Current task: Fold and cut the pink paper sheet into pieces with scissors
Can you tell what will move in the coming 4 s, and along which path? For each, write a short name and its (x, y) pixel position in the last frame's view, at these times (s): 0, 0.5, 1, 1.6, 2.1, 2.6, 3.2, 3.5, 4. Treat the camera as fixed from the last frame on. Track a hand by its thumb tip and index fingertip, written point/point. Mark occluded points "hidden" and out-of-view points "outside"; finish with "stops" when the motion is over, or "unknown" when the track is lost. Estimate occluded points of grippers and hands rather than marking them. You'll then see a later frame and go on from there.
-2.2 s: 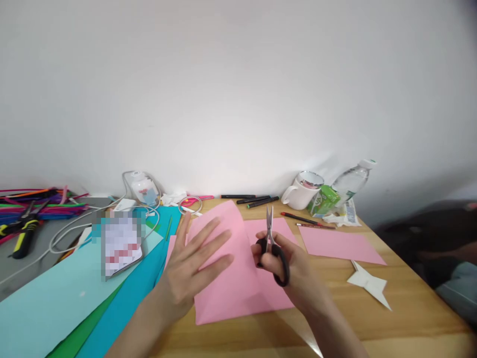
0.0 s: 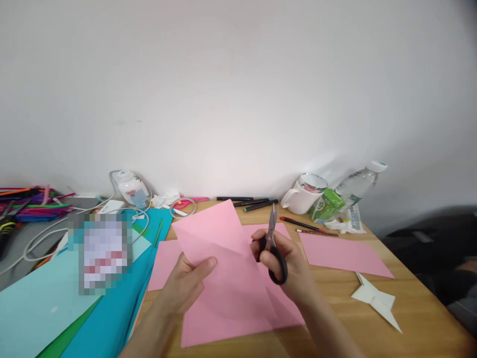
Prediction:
black-handled scissors: (272, 247) (265, 236) (262, 243) (259, 278) (257, 274) (255, 277) stops
pink paper piece: (222, 261) (225, 260) (228, 276) (219, 280) stops
left hand: (216, 259)/(219, 246) (223, 261)/(225, 249) (213, 251)/(212, 243) (199, 245)/(199, 236) (203, 247)/(206, 240) (206, 249)/(208, 246) stops
right hand: (253, 255)/(252, 244) (243, 244)/(249, 228) (246, 242)/(251, 228) (242, 291)/(242, 288) (258, 280)/(247, 291) (245, 285)/(237, 294) (242, 281)/(230, 288) (243, 280)/(231, 289) (241, 281)/(237, 294)

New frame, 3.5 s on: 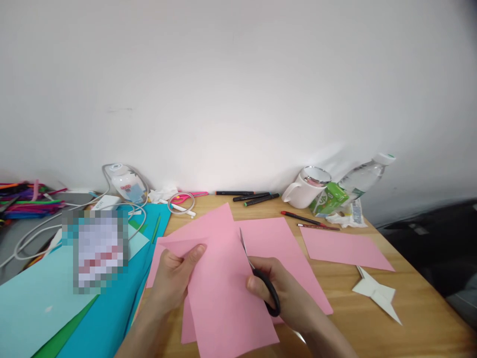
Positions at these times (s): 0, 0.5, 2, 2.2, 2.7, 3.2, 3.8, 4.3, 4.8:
black-handled scissors: (257, 274) (257, 275) (265, 266) (276, 265) (295, 237) (238, 242) (263, 233) (284, 227) (259, 217)
pink paper piece: (221, 280) (220, 281) (220, 275) (224, 267) (258, 238) stops
pink paper piece: (155, 262) (155, 262) (155, 262) (155, 262) (155, 262) (195, 252) (202, 248) (228, 235) hidden
left hand: (208, 245)/(208, 242) (208, 245)/(209, 243) (204, 244)/(207, 243) (205, 241)/(207, 235) (191, 254)/(194, 221) (195, 256)/(192, 219) (165, 228)/(148, 210) (190, 231)/(194, 230) (217, 257)/(212, 261)
right hand: (246, 281)/(232, 289) (243, 281)/(238, 293) (246, 270)/(245, 268) (258, 270)/(260, 262) (293, 237)/(292, 226) (231, 242)/(232, 234) (245, 234)/(249, 225) (269, 223)/(272, 221) (252, 213)/(244, 210)

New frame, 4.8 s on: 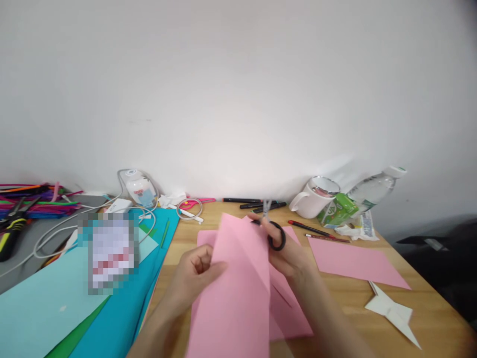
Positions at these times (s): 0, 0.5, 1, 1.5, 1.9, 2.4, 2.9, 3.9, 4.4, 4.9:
black-handled scissors: (270, 226) (267, 258) (262, 272) (257, 276) (258, 275) (257, 275) (256, 278) (257, 281) stops
pink paper piece: (235, 288) (229, 265) (224, 262) (223, 264) (226, 264) (228, 263) (227, 266) (227, 270) stops
left hand: (228, 264)/(222, 267) (220, 248)/(218, 240) (206, 244)/(206, 240) (203, 246)/(202, 240) (208, 248)/(208, 243) (210, 247)/(209, 241) (210, 247)/(209, 240) (210, 249)/(208, 241) stops
right hand: (263, 221)/(255, 218) (247, 258)/(250, 241) (264, 275)/(256, 287) (246, 293)/(239, 292) (249, 292)/(238, 288) (249, 292)/(242, 292) (246, 291)/(243, 294) (243, 293)/(244, 299) stops

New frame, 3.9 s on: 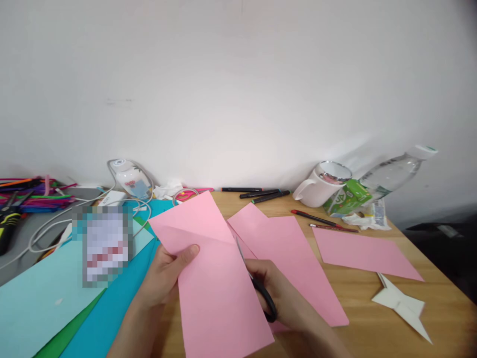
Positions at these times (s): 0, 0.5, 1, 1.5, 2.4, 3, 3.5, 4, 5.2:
black-handled scissors: (253, 279) (254, 280) (253, 280) (253, 281) (254, 281) (255, 282) (254, 281) (267, 263) (271, 265)
pink paper piece: (214, 275) (214, 276) (215, 277) (214, 278) (215, 279) (213, 280) (214, 279) (217, 276) (216, 285)
left hand: (201, 246)/(200, 236) (199, 247)/(200, 237) (201, 247)/(202, 239) (201, 249)/(202, 240) (206, 247)/(204, 238) (206, 248)/(203, 238) (206, 248)/(203, 237) (207, 255)/(203, 239) (207, 252)/(208, 242)
right hand: (238, 293)/(239, 299) (236, 292)/(243, 299) (237, 295)/(242, 298) (241, 299)/(242, 300) (243, 301)/(239, 299) (246, 302)/(239, 300) (241, 298)/(239, 298) (243, 270)/(245, 260) (251, 272)/(247, 256)

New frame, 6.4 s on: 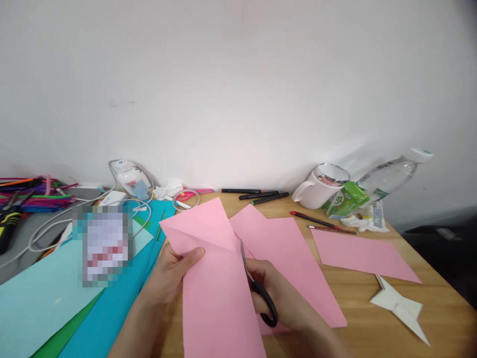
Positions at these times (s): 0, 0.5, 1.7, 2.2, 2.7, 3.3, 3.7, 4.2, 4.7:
black-handled scissors: (253, 284) (252, 281) (252, 280) (260, 261) (255, 267) (284, 245) (277, 247) (288, 251) (288, 251)
pink paper piece: (215, 278) (214, 278) (214, 278) (214, 268) (205, 251) (197, 232) (201, 244) (238, 253) (224, 269)
left hand: (206, 250)/(205, 237) (206, 250)/(205, 239) (206, 249)/(206, 240) (201, 238)/(202, 234) unknown
right hand: (239, 306)/(241, 297) (238, 301)/(249, 292) (233, 297)/(240, 293) (241, 268)/(246, 264) (242, 274)/(242, 258) (286, 254)/(283, 240) (276, 254)/(269, 230) (249, 275)/(254, 268) (245, 294)/(247, 284)

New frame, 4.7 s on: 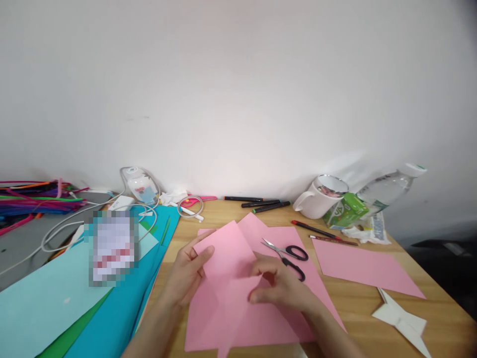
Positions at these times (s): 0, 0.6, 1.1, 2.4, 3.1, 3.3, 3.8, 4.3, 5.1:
pink paper piece: (227, 273) (237, 282) (238, 278) (244, 270) (237, 262) (238, 267) (242, 274) (241, 275) (240, 279)
left hand: (217, 246)/(219, 228) (232, 262)/(231, 259) (231, 259)/(227, 271) (243, 281)/(243, 268) (233, 273)/(235, 250) (233, 274)/(236, 251) (218, 253)/(221, 255) (224, 258)/(224, 261) (223, 256)/(224, 258)
right hand: (247, 299)/(248, 289) (245, 267)/(250, 258) (244, 266)/(249, 255) (247, 265)/(249, 241) (256, 269)/(247, 267) (253, 282)/(244, 277) (250, 262)/(254, 271) (248, 264)/(250, 270) (245, 266)/(248, 272)

